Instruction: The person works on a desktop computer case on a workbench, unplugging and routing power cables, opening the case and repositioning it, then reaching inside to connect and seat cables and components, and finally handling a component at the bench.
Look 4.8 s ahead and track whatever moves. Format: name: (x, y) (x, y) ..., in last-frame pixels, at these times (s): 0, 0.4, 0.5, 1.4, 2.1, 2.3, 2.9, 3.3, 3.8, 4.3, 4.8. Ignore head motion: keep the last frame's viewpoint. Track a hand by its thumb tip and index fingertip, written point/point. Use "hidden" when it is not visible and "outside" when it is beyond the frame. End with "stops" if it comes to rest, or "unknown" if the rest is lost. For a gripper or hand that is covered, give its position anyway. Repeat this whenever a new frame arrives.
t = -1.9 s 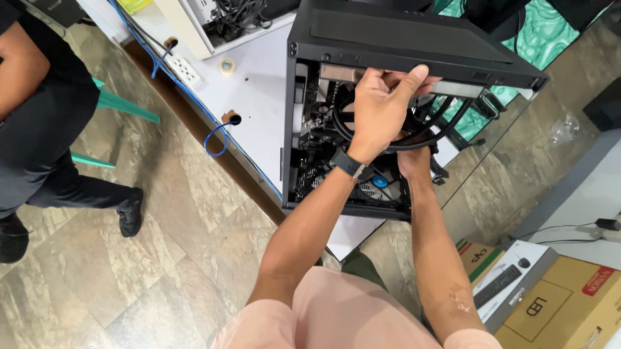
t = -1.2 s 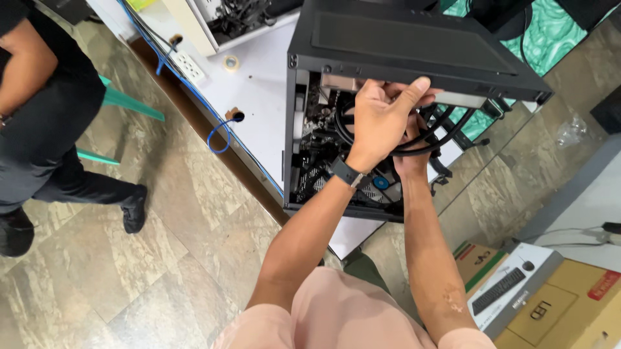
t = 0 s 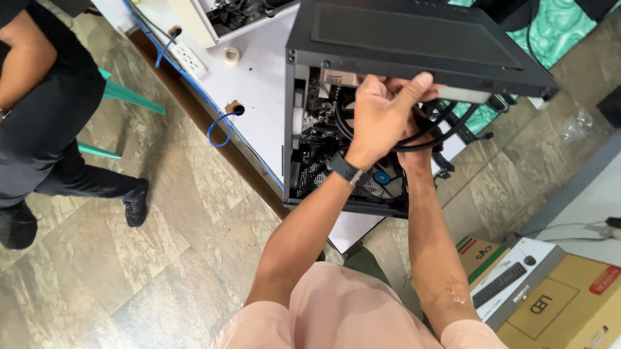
black desktop computer case: (390, 105) (390, 102) (390, 101) (384, 98) (384, 100) (385, 100) (389, 102) (388, 104) (387, 104) (381, 96) (377, 97)
left hand: (424, 76)/(424, 78) (420, 73)/(416, 62) (426, 72)/(429, 77) (413, 65)/(408, 54) (409, 45)/(400, 41) (411, 49)/(403, 42) (413, 55)/(405, 47) (412, 56)/(405, 48) (410, 56)/(403, 49) (409, 59)/(405, 52) (404, 61)/(400, 52)
right hand: (404, 108)/(399, 93) (395, 117)/(394, 111) (395, 119)/(392, 115) (390, 114)/(388, 104) (413, 130)/(440, 117) (410, 116)/(424, 101) (412, 109)/(419, 95) (412, 112)/(423, 97) (408, 117)/(423, 95) (395, 97)/(394, 86) (386, 112)/(400, 83)

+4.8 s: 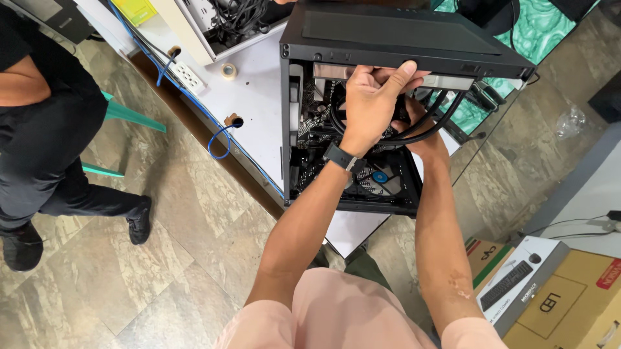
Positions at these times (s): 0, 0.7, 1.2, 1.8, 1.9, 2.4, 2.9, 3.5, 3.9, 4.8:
black desktop computer case: (383, 102) (381, 102) (383, 106) (391, 113) (395, 125) (411, 135) (408, 149) (395, 150) (383, 142) (366, 147)
left hand: (407, 67)/(403, 59) (408, 66)/(403, 58) (408, 64)/(401, 58) (437, 79)/(428, 82) (452, 102)/(439, 100) (486, 180)/(461, 162) (467, 223)/(431, 204) (410, 215)/(392, 192) (357, 169)/(354, 165) (607, 174)/outside
right hand: (390, 117)/(402, 89) (395, 128)/(412, 100) (412, 126)/(421, 108) (584, 130)/(579, 120) (615, 128)/(610, 118) (567, 91)/(559, 61) (554, 121)/(545, 81) (528, 152)/(546, 109) (517, 163)/(521, 136) (562, 133)/(560, 129)

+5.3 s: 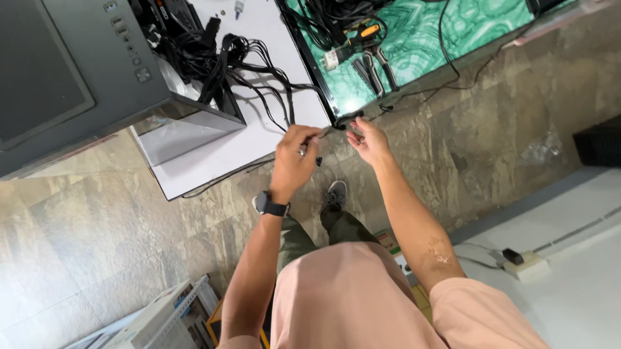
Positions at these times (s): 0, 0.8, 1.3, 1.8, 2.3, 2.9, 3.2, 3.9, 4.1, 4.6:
black power cable with connectors: (340, 122) (337, 95) (338, 96) (333, 91) (350, 83) (308, 92) (275, 89) (319, 111) (323, 112) (334, 116)
left hand: (316, 139)/(319, 131) (335, 103)/(336, 85) (297, 92)/(307, 75) (293, 94)/(301, 77) (302, 104)/(300, 78) (286, 90)/(286, 81) (239, 95)/(244, 85) (296, 118)/(292, 98) (308, 109)/(296, 72) (313, 107)/(308, 82)
right hand: (355, 112)/(354, 112) (356, 102)/(347, 78) (368, 123)/(353, 84) (362, 107)/(354, 89) (342, 97)/(343, 75) (322, 106)/(308, 62) (326, 83)/(315, 54) (316, 89)/(308, 71) (316, 87)/(310, 75) (322, 97)/(313, 75)

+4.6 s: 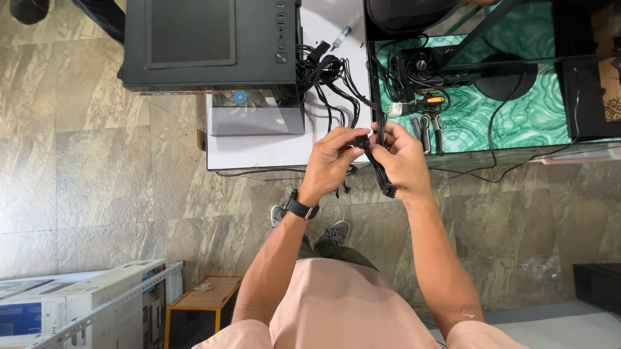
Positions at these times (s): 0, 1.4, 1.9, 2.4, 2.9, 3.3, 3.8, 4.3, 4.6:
black power cable with connectors: (376, 165) (391, 133) (381, 138) (385, 138) (386, 141) (389, 142) (388, 141) (388, 138) (394, 134)
left hand: (363, 151)/(369, 130) (374, 155)/(368, 145) (371, 153)/(367, 141) (377, 152)/(374, 141) (379, 156)/(377, 146) (385, 156)/(381, 146) (382, 155)/(377, 146) (380, 151)/(377, 143) (378, 143)/(366, 131)
right hand: (372, 146)/(371, 127) (416, 138)/(417, 123) (391, 152)/(388, 143) (391, 149)/(388, 138) (395, 152)/(391, 141) (400, 153)/(395, 142) (397, 153)/(393, 141) (398, 150)/(393, 138) (413, 135)/(406, 127)

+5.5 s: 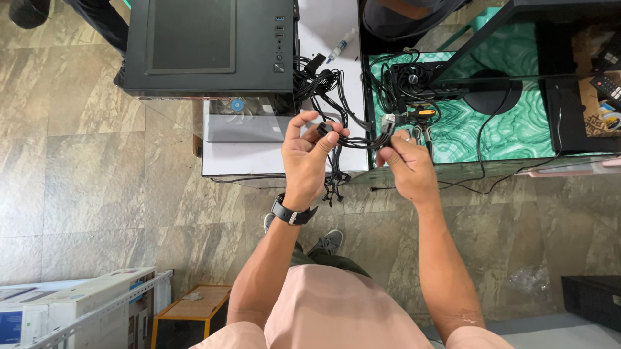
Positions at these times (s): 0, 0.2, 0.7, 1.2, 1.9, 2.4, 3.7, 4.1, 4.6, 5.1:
black power cable with connectors: (359, 142) (377, 139) (387, 138) (346, 132) (286, 100) (227, 93) (335, 30) (357, 4) outside outside
left hand: (334, 135)/(318, 116) (345, 148)/(337, 137) (375, 172)/(366, 171) (341, 129)/(344, 115) (279, 96)/(279, 84) (205, 92)/(187, 39) (304, 28)/outside (376, 48)/(367, 24) (369, 38)/(357, 17) (346, 2)/outside
right hand: (381, 148)/(379, 158) (396, 137)/(383, 132) (404, 126)/(385, 128) (364, 117)/(356, 131) (296, 95)/(306, 119) (266, 114)/(258, 125) (349, 52)/(337, 68) (369, 19)/(361, 13) (347, 1)/outside outside

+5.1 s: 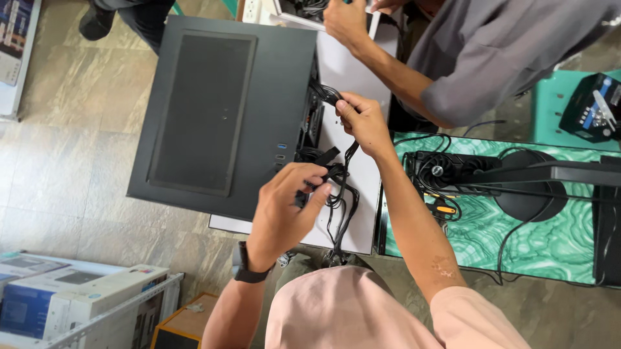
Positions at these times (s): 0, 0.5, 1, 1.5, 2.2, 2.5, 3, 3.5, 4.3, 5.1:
black desktop computer case: (228, 121) (228, 121) (228, 121) (234, 119) (234, 138) (247, 142) (264, 149) (266, 141) (245, 117) (235, 100)
black power cable with connectors: (329, 95) (328, 131) (320, 121) (329, 121) (359, 130) (335, 108) (352, 136) (357, 153) (334, 118) (309, 100)
left hand: (326, 185)/(323, 170) (350, 217)/(351, 200) (246, 222)/(244, 211) (301, 167)/(304, 145) (283, 186)/(300, 168) (312, 215)/(310, 192) (293, 220)/(297, 212) (307, 195)/(299, 182) (237, 91)/(219, 87) (221, 75)/(205, 75)
right hand: (338, 101)/(333, 105) (334, 133)/(331, 137) (314, 124)/(318, 121) (333, 131)/(332, 133) (346, 138)/(350, 131) (335, 126)/(323, 94) (355, 144)/(347, 122) (352, 154)/(357, 135) (342, 120)/(328, 111) (313, 108)/(307, 95)

